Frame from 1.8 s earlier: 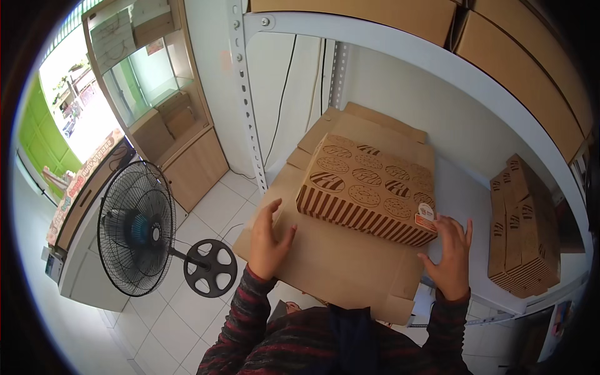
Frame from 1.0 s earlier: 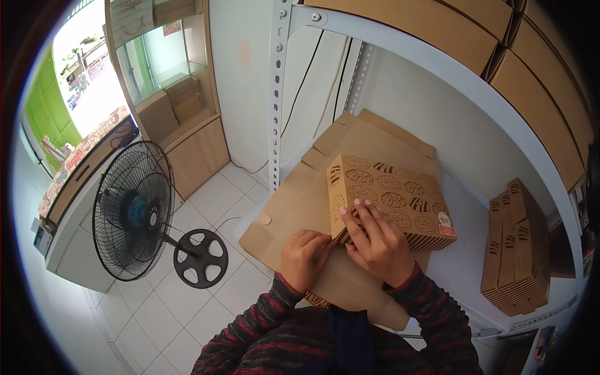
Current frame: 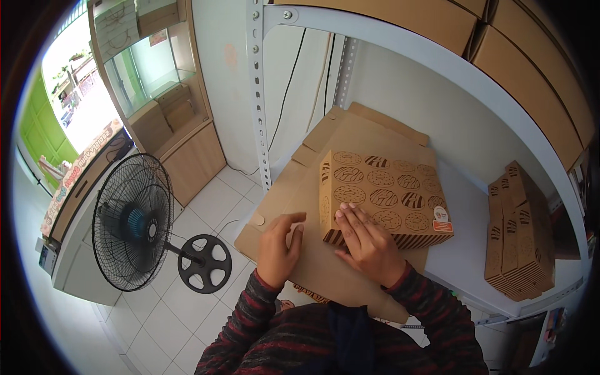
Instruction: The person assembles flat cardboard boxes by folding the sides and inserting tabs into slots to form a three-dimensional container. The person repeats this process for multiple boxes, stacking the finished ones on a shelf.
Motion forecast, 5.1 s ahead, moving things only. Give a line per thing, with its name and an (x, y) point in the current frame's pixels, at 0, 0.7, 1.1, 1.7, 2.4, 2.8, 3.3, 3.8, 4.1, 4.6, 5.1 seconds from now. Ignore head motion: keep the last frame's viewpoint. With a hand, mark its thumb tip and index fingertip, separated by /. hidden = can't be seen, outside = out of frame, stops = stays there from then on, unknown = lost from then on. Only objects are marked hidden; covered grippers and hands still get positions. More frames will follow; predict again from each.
assembled donut-print cardboard box: (384, 197) (382, 199) (392, 197) (423, 230) (483, 183) (531, 198) (533, 206) (533, 209) (534, 187) stops
left hand: (300, 229)/(303, 216) (326, 222)/(318, 207) (331, 229)/(327, 204) (350, 259)/(349, 233) (416, 175)/(418, 177) (508, 167)/(504, 170) (522, 189)/(517, 174) (525, 183)/(514, 164) (515, 197)/(495, 178) (282, 240)/(274, 211) (247, 248)/(237, 226)
right hand: (342, 250)/(341, 214) (440, 216)/(437, 206) (446, 225)/(445, 209) (482, 275)/(473, 248) (467, 291)/(477, 268) (460, 281)/(467, 270) (461, 281)/(469, 272) (463, 282)/(469, 274) (464, 280)/(469, 273) (466, 274)/(470, 270) (429, 273)/(433, 267)

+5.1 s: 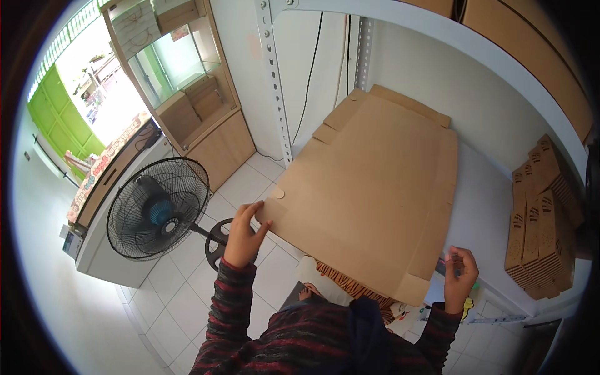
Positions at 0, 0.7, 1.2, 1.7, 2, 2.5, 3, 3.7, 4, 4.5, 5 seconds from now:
flat cardboard box blank: (370, 186) (369, 184) (371, 176) (403, 117) (400, 128) (385, 187) (384, 185) (389, 187) (394, 175) (394, 183) (385, 178)
left hand: (268, 223)/(259, 201) (275, 230)/(273, 202) (272, 203)/(271, 197) (291, 203)/(287, 173) (282, 196)/(318, 193) (335, 253)/(338, 237) (316, 227)/(318, 214) (392, 307)/(387, 273) (373, 273)/(367, 267) (349, 267)/(349, 258) (353, 269)/(351, 262)
right hand: (448, 256)/(452, 251) (377, 293)/(394, 269) (405, 282)/(408, 268) (520, 166)/(516, 141) (524, 230)/(522, 194) (462, 253)/(465, 238) (471, 173)/(472, 171) (464, 177)/(473, 172) (468, 174)/(486, 168) (418, 271)/(432, 251) (412, 230)/(412, 209)

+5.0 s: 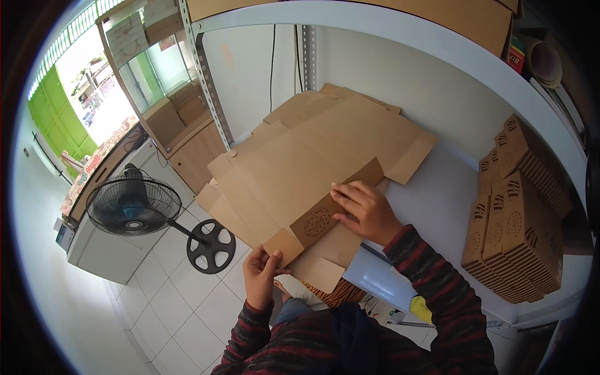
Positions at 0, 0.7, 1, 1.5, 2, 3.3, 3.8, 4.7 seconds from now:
flat cardboard box blank: (319, 167) (321, 165) (319, 168) (323, 166) (314, 178) (310, 179) (324, 185) (319, 180)
left hand: (276, 251)/(278, 245) (276, 252)/(279, 245) (277, 255)/(280, 246) (277, 256)/(279, 247) (249, 270)/(250, 261) (246, 276)/(247, 271) (332, 313)/(344, 279) (265, 248)/(268, 239)
right hand: (337, 216)/(335, 194) (343, 216)/(342, 199) (409, 200)/(405, 190) (383, 189)/(371, 179) (427, 161)/(427, 159) (429, 148)/(428, 148) (433, 149)/(425, 150) (293, 198)/(275, 183)

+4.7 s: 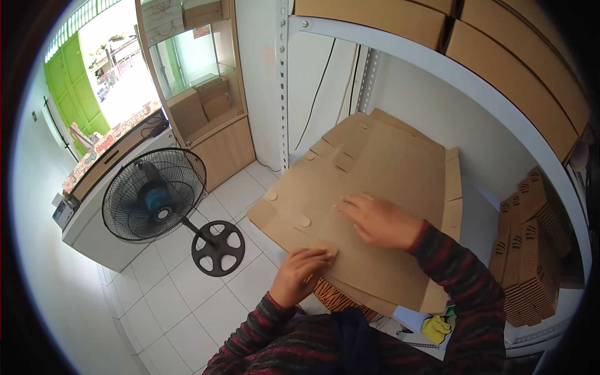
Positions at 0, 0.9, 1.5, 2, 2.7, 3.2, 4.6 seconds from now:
flat cardboard box blank: (384, 211) (366, 205) (362, 199) (362, 201) (386, 196) (386, 210) (386, 209)
left hand: (320, 271)/(327, 263) (288, 242)/(301, 230) (285, 231)/(289, 216) (294, 182)/(290, 178) (302, 206)/(293, 189) (320, 216)/(308, 201) (350, 137)/(334, 135)
right hand: (357, 226)/(339, 208) (328, 197)/(301, 179) (340, 200)/(326, 190) (465, 191)/(473, 186) (471, 194)/(469, 193) (460, 195)/(451, 194) (448, 193)/(447, 186)

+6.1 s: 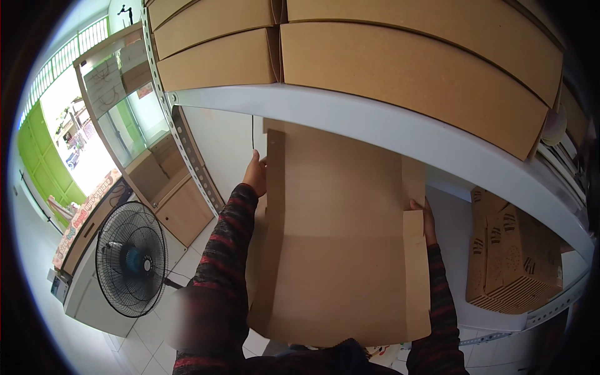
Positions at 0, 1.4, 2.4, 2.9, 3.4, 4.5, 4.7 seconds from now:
flat cardboard box blank: (339, 230) (346, 214) (311, 264) (308, 271) (312, 269) (331, 264) (321, 269)
left hand: (257, 148)/(278, 154) (257, 277)/(238, 261) (210, 306)/(206, 282) (221, 309)/(217, 283) (221, 306)/(218, 280) (237, 303)/(231, 281) (239, 300)/(232, 276)
right hand: (412, 199)/(410, 188) (426, 211)/(412, 204) (443, 275)/(439, 263) (429, 300)/(423, 283) (437, 274)/(440, 244) (423, 184)/(432, 180) (398, 190)/(410, 167)

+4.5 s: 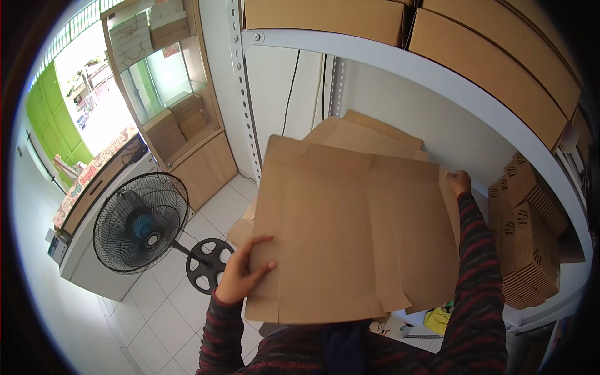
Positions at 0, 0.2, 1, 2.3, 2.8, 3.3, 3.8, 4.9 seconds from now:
flat cardboard box blank: (361, 234) (359, 236) (341, 225) (364, 220) (369, 225) (396, 229) (398, 237) (383, 231)
left hand: (273, 264)/(270, 240) (272, 262)/(267, 236) (224, 232)/(241, 203) (277, 234)/(319, 219) (311, 227)/(327, 203) (386, 250)/(379, 210) (383, 253)/(376, 217) (263, 262)/(264, 224)
right hand: (445, 174)/(454, 172) (427, 174)/(440, 155) (355, 292)/(357, 249) (342, 298)/(345, 253) (358, 166)/(360, 154) (451, 153)/(421, 152) (476, 232)/(446, 221) (512, 277)/(497, 250)

